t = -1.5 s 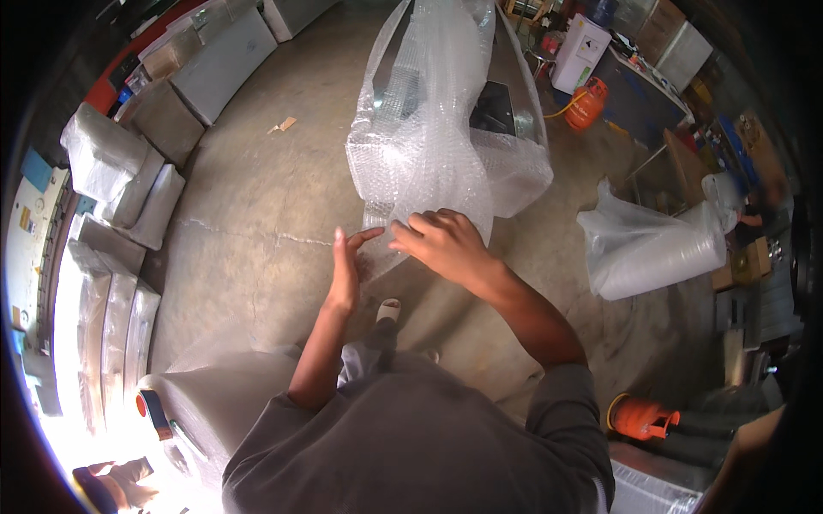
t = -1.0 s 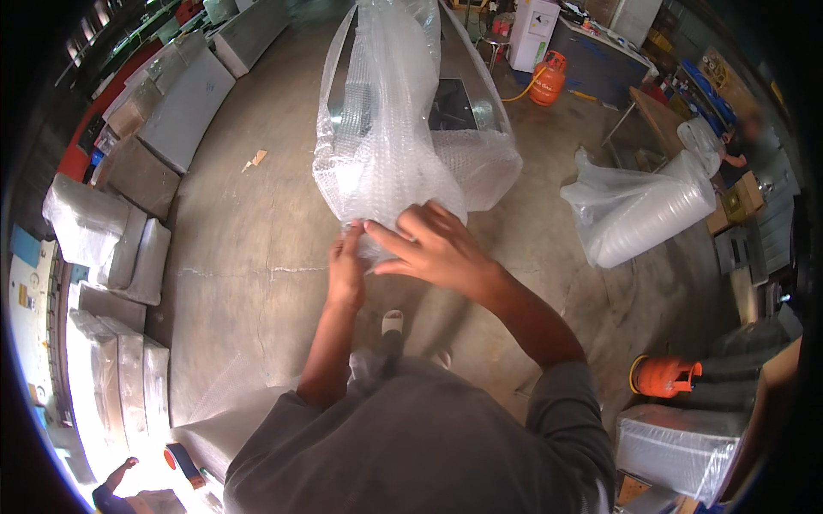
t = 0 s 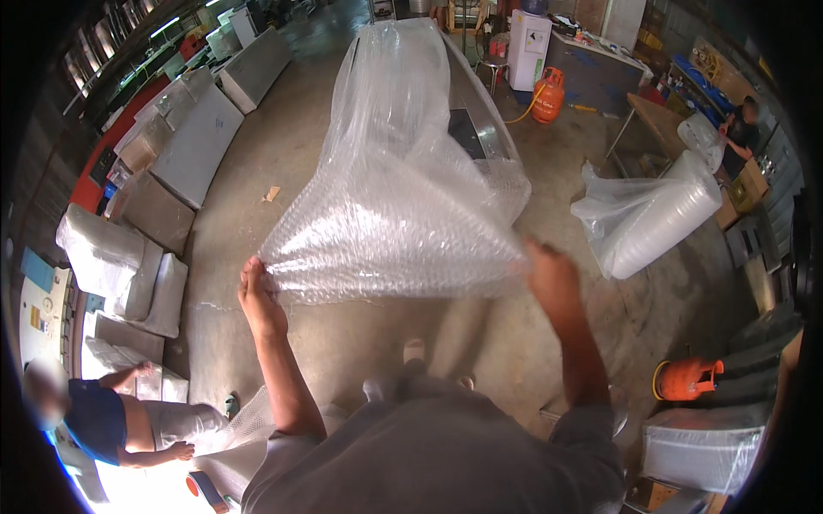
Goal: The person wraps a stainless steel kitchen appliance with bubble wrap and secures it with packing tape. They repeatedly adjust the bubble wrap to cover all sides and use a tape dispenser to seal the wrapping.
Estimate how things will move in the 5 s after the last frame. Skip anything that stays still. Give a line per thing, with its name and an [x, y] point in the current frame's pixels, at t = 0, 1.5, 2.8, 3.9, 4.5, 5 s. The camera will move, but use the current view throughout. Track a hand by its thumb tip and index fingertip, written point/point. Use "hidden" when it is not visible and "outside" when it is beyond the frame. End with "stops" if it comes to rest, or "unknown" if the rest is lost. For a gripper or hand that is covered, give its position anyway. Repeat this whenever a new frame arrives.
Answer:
large bubble wrap sheet: [392, 193] [420, 181] [386, 144] [427, 122] stops
left hand: [253, 260]/[262, 257] [347, 211]/[347, 210] [340, 159]/[351, 161] [440, 136]/[440, 134] [416, 143]/[415, 139] [380, 151]/[381, 151]
right hand: [520, 264]/[531, 246] [519, 320]/[517, 306] [432, 180]/[439, 181] [480, 118]/[478, 124] [475, 107]/[471, 113] [509, 95]/[503, 97]

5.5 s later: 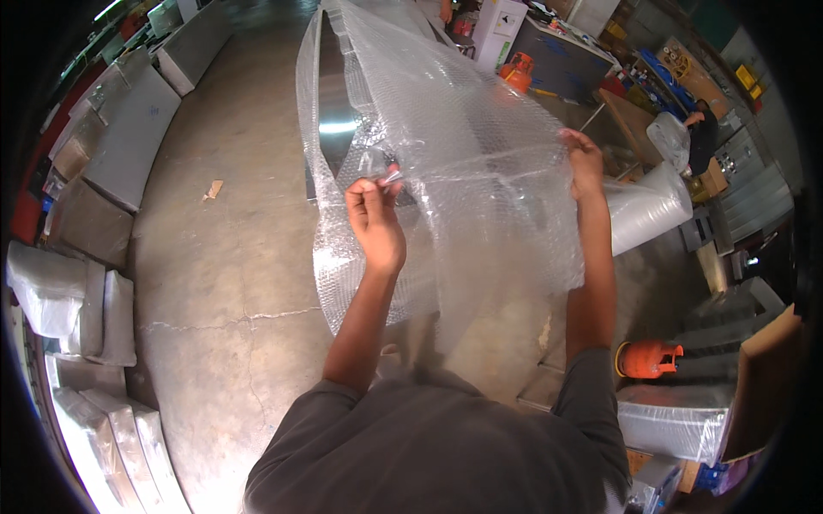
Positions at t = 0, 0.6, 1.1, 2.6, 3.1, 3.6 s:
large bubble wrap sheet: [463, 161] [457, 163] [436, 172] [436, 184] stops
strip of clear packing tape: [381, 170] [240, 262] [269, 351] hidden hidden hidden
left hand: [361, 185]/[364, 182] [247, 298]/[245, 291] [270, 347]/[266, 341] [501, 380]/[499, 363] [524, 385]/[518, 372] [548, 376]/[551, 352]
right hand: [568, 133]/[563, 132] [573, 131]/[569, 130] [514, 162]/[514, 152] [524, 378]/[520, 372] [521, 378]/[519, 372] [532, 374]/[529, 355]

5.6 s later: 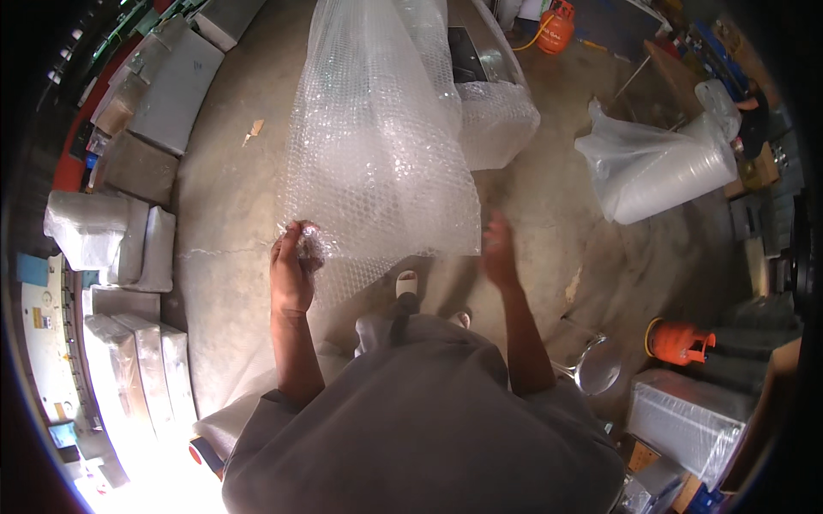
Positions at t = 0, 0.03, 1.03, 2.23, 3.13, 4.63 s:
large bubble wrap sheet: [379, 141] [379, 141] [384, 108] [403, 109] [422, 95] [473, 81]
left hand: [294, 225]/[313, 229] [294, 222]/[312, 226] [239, 232]/[256, 230] [321, 247]/[336, 229] [251, 85]/[310, 88] [347, 255]/[352, 256]
right hand: [466, 236]/[487, 212] [452, 242]/[475, 214] [540, 230]/[548, 202] [532, 267]/[533, 250] [567, 240]/[608, 210] [726, 86]/[724, 85]

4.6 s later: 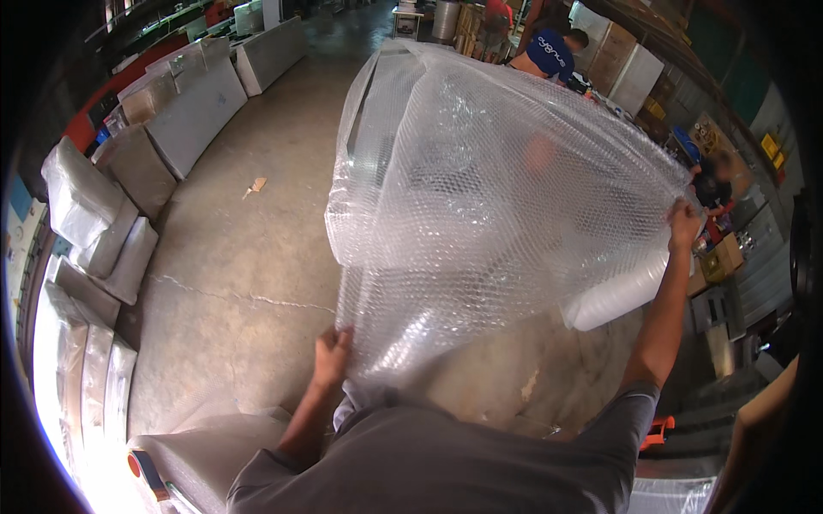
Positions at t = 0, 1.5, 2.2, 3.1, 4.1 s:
large bubble wrap sheet: [469, 199] [395, 201] [405, 200] [422, 131] [401, 113]
left hand: [342, 327]/[343, 329] [252, 230]/[271, 243] [296, 296]/[303, 303] [354, 145]/[359, 148] [407, 125]/[405, 119]
right hand: [679, 198]/[678, 197] [451, 284]/[460, 263] [489, 318]/[493, 303] [389, 182]/[391, 116] [269, 144]/[259, 93]

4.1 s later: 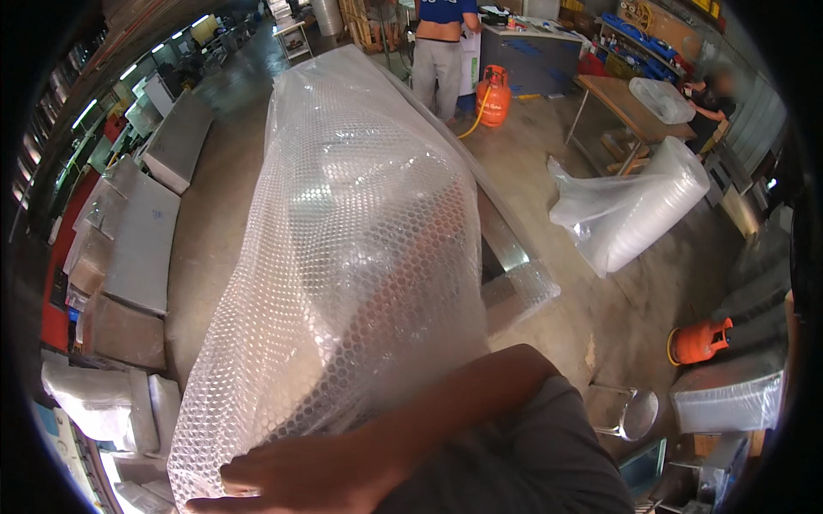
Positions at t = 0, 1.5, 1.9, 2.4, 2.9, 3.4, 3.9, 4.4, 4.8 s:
large bubble wrap sheet: [354, 251] [424, 331] [440, 350] [449, 357] [412, 396] [460, 358] [446, 329] [424, 314] [387, 382]
left hand: [358, 207]/[351, 196] [398, 338]/[375, 304] [357, 336]/[336, 308] [430, 345]/[398, 304] [284, 446]/[311, 352] [351, 448]/[379, 414] [452, 412]/[473, 398] [461, 413]/[479, 395] outside/[304, 477]
right hand: outside/[196, 507] [560, 410]/[571, 400] [541, 458]/[586, 434] [559, 470]/[574, 462] [561, 448]/[565, 432] [607, 410]/[607, 399] [585, 424]/[577, 420] [552, 441]/[552, 433] [492, 477]/[491, 471]

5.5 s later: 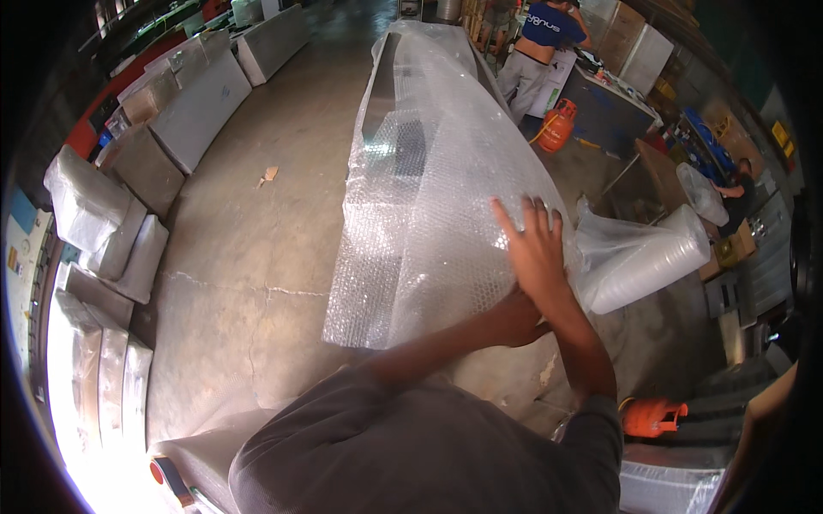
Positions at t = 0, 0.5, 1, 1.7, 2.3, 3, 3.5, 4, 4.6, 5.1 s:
large bubble wrap sheet: [450, 199] [448, 178] [441, 177] [444, 196] [440, 197] [444, 201] [445, 205] [446, 210] [510, 150] [416, 155]
left hand: [552, 327]/[555, 285] [372, 276]/[348, 275] [359, 309]/[362, 317] [377, 343]/[387, 349] [361, 341]/[369, 354] [324, 329]/[331, 346] [322, 330]/[328, 348] [317, 329]/[324, 346] [306, 323]/[315, 335] [319, 337]/[331, 329]
right hand: [516, 243]/[503, 209] [481, 272]/[511, 230] [478, 242]/[495, 221] [464, 225]/[468, 227] [487, 204]/[491, 208] [480, 232]/[500, 219] [549, 228]/[536, 232] [562, 238]/[567, 229] [730, 58]/[731, 62] [323, 250]/[323, 245]

